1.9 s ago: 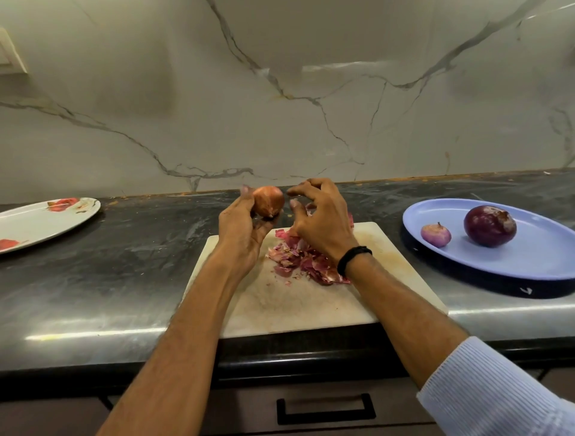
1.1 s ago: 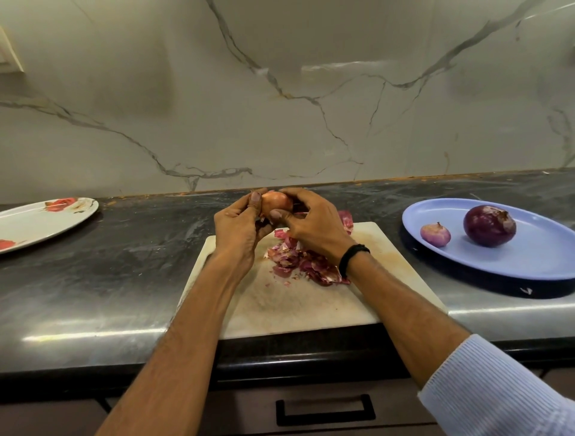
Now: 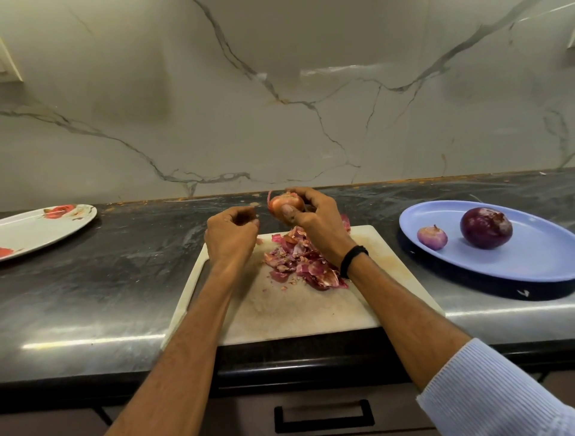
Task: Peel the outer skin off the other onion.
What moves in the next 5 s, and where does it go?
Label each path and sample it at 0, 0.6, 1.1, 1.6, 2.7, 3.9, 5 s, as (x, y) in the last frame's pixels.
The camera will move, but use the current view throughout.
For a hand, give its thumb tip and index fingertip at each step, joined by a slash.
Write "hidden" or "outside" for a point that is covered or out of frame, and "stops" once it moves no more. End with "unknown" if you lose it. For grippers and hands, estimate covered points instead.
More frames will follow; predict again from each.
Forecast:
small orange-brown onion: (287, 206) (287, 208) (284, 210) (279, 209) (282, 207) (268, 198) (270, 203)
left hand: (254, 222)/(252, 208) (269, 205)/(268, 199) (266, 205)/(268, 198) (261, 201)/(259, 197) (276, 207)/(268, 189) (255, 193)/(266, 197) (255, 199)/(267, 192)
right hand: (284, 208)/(289, 189) (276, 211)/(284, 193) (281, 209)/(287, 191) (282, 202)/(284, 196) (289, 200)/(287, 193) (283, 212)/(294, 186) (266, 223)/(280, 189)

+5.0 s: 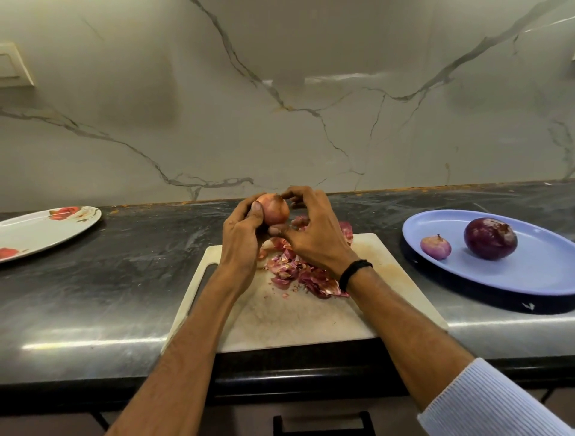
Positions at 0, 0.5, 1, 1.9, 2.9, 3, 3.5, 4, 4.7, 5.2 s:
left hand: (258, 206)/(270, 199) (268, 206)/(274, 197) (264, 205)/(278, 205) (273, 210)/(277, 199) (272, 195)/(270, 183) (268, 192)/(269, 183) (256, 196)/(261, 186) (253, 198)/(264, 188) (259, 200)/(267, 192) (259, 201)/(268, 193)
right hand: (269, 230)/(283, 196) (273, 229)/(289, 200) (284, 225)/(297, 223) (297, 207)/(294, 207) (308, 206)/(303, 207) (312, 205)/(306, 205) (309, 208)/(306, 207) (306, 204)/(304, 204) (299, 211)/(297, 208) (288, 216)/(286, 203)

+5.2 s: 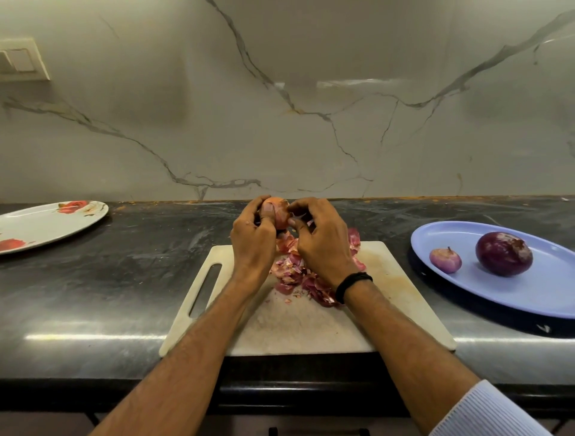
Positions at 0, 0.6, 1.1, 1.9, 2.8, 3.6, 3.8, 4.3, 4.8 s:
small orange-brown onion: (276, 213) (281, 214) (285, 211) (290, 207) (278, 204) (284, 206) (281, 213) (284, 207) (287, 208)
left hand: (266, 204)/(274, 196) (269, 195)/(288, 207) (275, 198)/(291, 206) (281, 193)/(294, 205) (263, 190)/(276, 203) (268, 193)/(280, 202) (274, 193)/(274, 200) (278, 205)/(282, 200) (281, 205)/(282, 200)
right hand: (294, 221)/(292, 208) (284, 229)/(292, 209) (292, 223)/(296, 204) (299, 217)/(299, 202) (323, 214)/(316, 205) (321, 217)/(312, 205) (299, 222)/(301, 199) (292, 220)/(299, 204) (298, 219)/(301, 204)

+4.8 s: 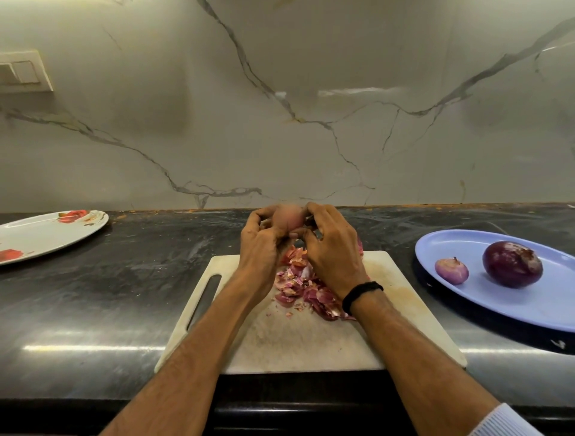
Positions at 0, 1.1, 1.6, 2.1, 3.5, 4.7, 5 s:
right hand: (299, 229)/(302, 214) (289, 235)/(306, 213) (293, 229)/(304, 222) (307, 215)/(302, 206) (297, 238)/(299, 214) (300, 222)/(303, 210) (309, 221)/(306, 221)

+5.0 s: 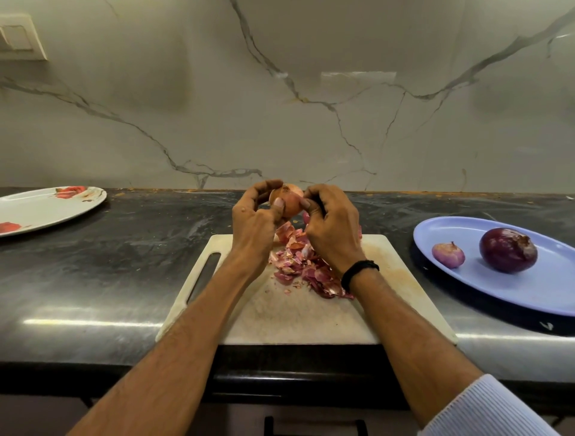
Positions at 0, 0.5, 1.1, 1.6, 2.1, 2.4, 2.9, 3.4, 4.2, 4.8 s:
left hand: (279, 202)/(280, 182) (281, 205)/(281, 181) (290, 208)/(287, 186) (289, 205)/(287, 185) (294, 220)/(290, 184) (299, 223)/(291, 181) (304, 222)/(293, 185) (292, 204)/(273, 173) (289, 204)/(286, 180) (280, 202)/(286, 184)
right hand: (309, 201)/(307, 201) (285, 223)/(298, 189) (293, 218)/(299, 194) (297, 216)/(298, 195) (306, 204)/(306, 194) (309, 204)/(305, 196) (314, 209)/(307, 207) (323, 209)/(317, 186) (295, 210)/(302, 204) (290, 212)/(304, 199)

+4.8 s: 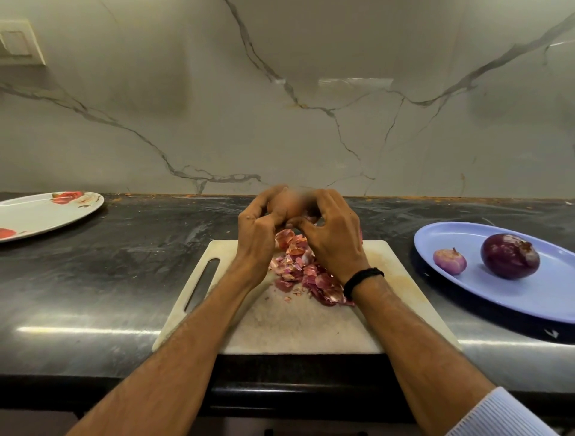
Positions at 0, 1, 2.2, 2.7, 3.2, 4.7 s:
small orange-brown onion: (287, 203) (273, 199) (285, 207) (287, 212) (277, 209) (280, 211)
left hand: (279, 207)/(286, 190) (258, 194)/(271, 191) (273, 200)/(286, 195) (277, 202)/(288, 196) (257, 199)/(278, 200) (261, 198)/(283, 208)
right hand: (290, 218)/(304, 205) (311, 215)/(308, 202) (289, 217)/(299, 217) (309, 209)/(303, 207) (320, 222)/(310, 203) (299, 215)/(298, 204)

